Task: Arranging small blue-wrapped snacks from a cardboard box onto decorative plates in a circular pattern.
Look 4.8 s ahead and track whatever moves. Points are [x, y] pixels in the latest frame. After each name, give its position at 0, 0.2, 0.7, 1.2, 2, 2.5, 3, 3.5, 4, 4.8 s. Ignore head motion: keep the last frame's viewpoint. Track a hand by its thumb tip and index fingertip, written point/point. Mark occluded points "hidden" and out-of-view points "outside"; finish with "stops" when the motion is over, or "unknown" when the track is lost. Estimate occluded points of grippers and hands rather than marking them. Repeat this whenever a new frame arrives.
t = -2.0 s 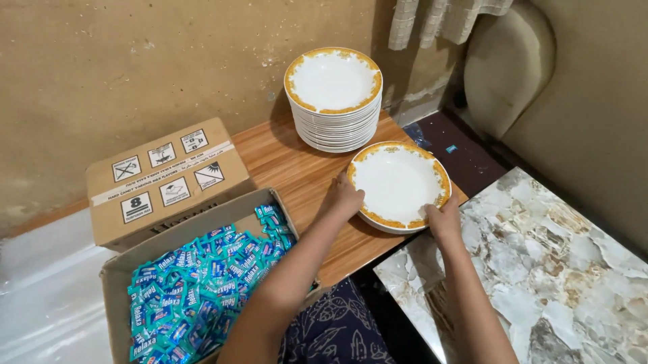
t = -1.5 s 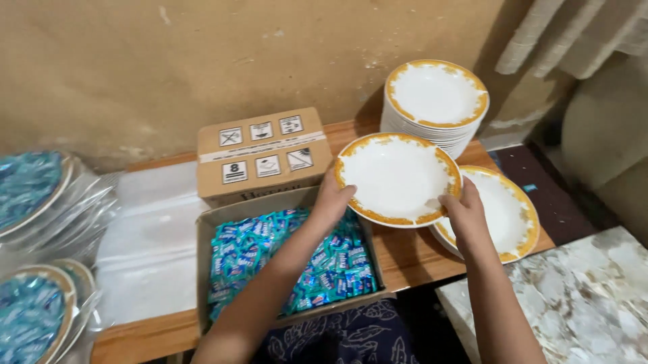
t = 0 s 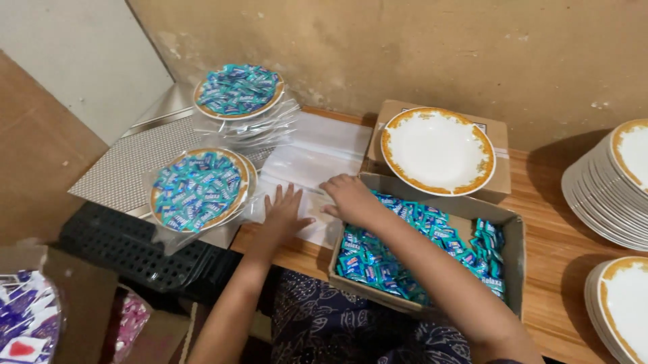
clear plastic bag: [309, 187] [305, 184] [306, 183] [311, 160] [437, 175] [449, 158] [450, 161] [451, 164] [452, 162] [456, 164]
left hand: [312, 220]/[300, 192] [306, 226]/[296, 199] [299, 212]/[299, 201] [339, 208]/[353, 202] [403, 174]/[413, 158] [396, 142]/[386, 128] [388, 178]/[394, 158] [404, 186]/[413, 179] [427, 198]/[431, 187] [443, 204]/[446, 203]
right hand: [325, 209]/[321, 187] [313, 224]/[312, 191] [318, 209]/[322, 202] [369, 141]/[360, 139] [557, 189]/[504, 187] [520, 185]/[529, 177] [499, 197]/[530, 183] [472, 198]/[471, 194] [458, 206]/[460, 207] [449, 213]/[452, 203]

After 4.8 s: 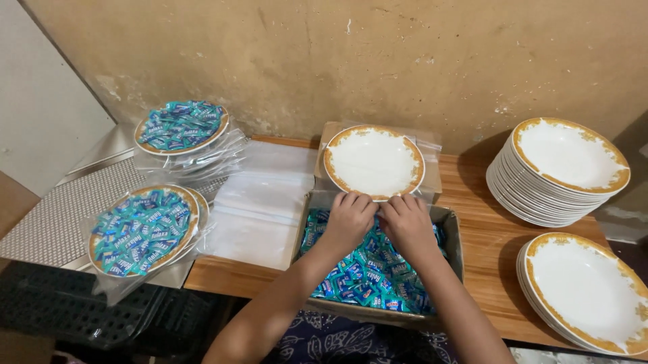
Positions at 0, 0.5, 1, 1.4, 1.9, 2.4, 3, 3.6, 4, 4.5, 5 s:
clear plastic bag: [377, 170] [383, 158] [383, 156] [383, 147] [383, 89] [373, 105] [373, 108] [375, 116] stops
left hand: [373, 207]/[376, 206] [356, 160]/[358, 162] [345, 154]/[346, 158] [328, 154]/[327, 145] [328, 88]/[338, 72] [336, 119]/[336, 115] [335, 128]/[334, 120] [330, 136]/[318, 127] [330, 145]/[320, 136] [333, 167]/[323, 160] [330, 162]/[319, 158]
right hand: [381, 215]/[381, 206] [403, 188]/[402, 187] [441, 166]/[445, 168] [444, 160]/[441, 151] [442, 89]/[437, 79] [411, 126]/[413, 125] [413, 132]/[416, 127] [409, 150]/[424, 130] [413, 154]/[430, 137] [420, 162]/[434, 152] [424, 168]/[435, 166]

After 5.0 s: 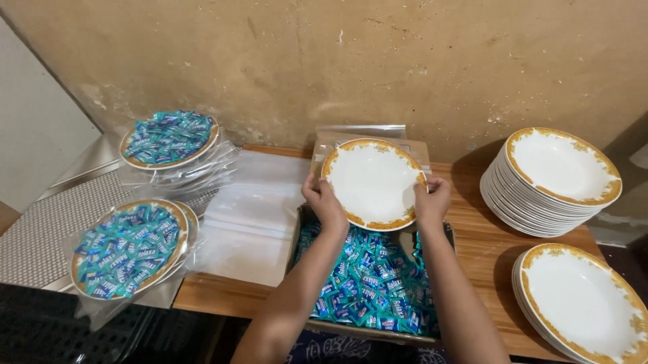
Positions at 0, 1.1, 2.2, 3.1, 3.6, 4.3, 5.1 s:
left hand: [322, 180]/[311, 176] [345, 193]/[316, 173] [336, 189]/[319, 175] [353, 197]/[344, 172] [350, 196]/[352, 180] [355, 271]/[359, 242] [353, 245]/[364, 235]
right hand: [418, 184]/[429, 182] [432, 181]/[428, 185] [423, 186]/[428, 190] [385, 204]/[388, 187] [399, 196]/[399, 196] [378, 283]/[372, 247] [383, 256]/[369, 245]

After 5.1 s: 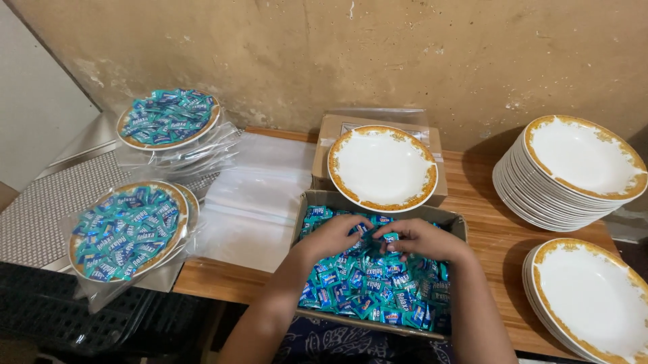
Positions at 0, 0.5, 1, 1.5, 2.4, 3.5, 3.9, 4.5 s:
blue-wrapped candy: [390, 238] [396, 194] [396, 183] stops
left hand: [359, 235]/[370, 225] [361, 239]/[370, 231] [359, 238]/[368, 231] [379, 228]/[389, 221] [368, 220]/[378, 212] [347, 274]/[351, 249] [348, 260]/[348, 253] [341, 253]/[344, 245]
right hand: [390, 247]/[375, 235] [402, 199]/[396, 190] [391, 196]/[396, 194] [398, 190]/[398, 179] [401, 193]/[404, 174] [374, 282]/[366, 245] [383, 267]/[376, 257] [378, 271]/[378, 266]

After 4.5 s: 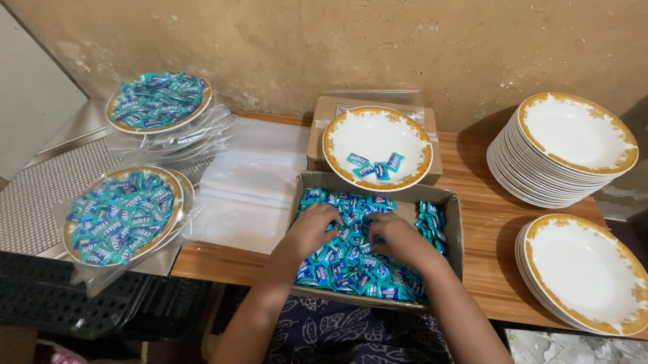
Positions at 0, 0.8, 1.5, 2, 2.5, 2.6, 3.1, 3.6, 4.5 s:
blue-wrapped candy: hidden [373, 208] [382, 175] stops
left hand: [337, 233]/[340, 225] [340, 218]/[348, 204] [335, 215]/[344, 196] [336, 212]/[346, 201] [338, 213]/[345, 200] [339, 212]/[347, 199] [358, 176]/[372, 170] [342, 218]/[350, 206] [356, 249]/[367, 242]
right hand: [374, 249]/[374, 244] [381, 215]/[376, 206] [417, 188]/[406, 188] [383, 253]/[377, 229] [387, 226]/[382, 220] [387, 224]/[381, 217] [389, 223]/[382, 215] [393, 224]/[380, 216] [427, 182]/[419, 172]

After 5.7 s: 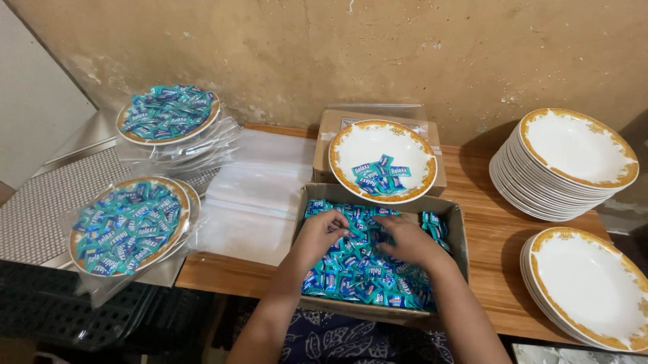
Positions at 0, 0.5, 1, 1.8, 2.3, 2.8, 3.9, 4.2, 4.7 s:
blue-wrapped candy: hidden hidden hidden [369, 191] [360, 161] stops
blue-wrapped candy: hidden hidden hidden hidden hidden hidden [406, 191] [400, 179] [399, 178]
left hand: [348, 234]/[349, 227] [339, 243]/[345, 235] [350, 249]/[356, 245] [365, 198]/[373, 192] [376, 188]/[368, 180] [374, 211]/[379, 204] [349, 242]/[354, 238] [359, 258]/[365, 236] [355, 261]/[366, 246]
right hand: [382, 246]/[375, 219] [387, 241]/[380, 231] [387, 246]/[380, 241] [386, 254]/[379, 246] [385, 253]/[378, 246] [387, 254]/[378, 245] [411, 196]/[404, 189] [402, 198]/[392, 187] [387, 227]/[379, 228]

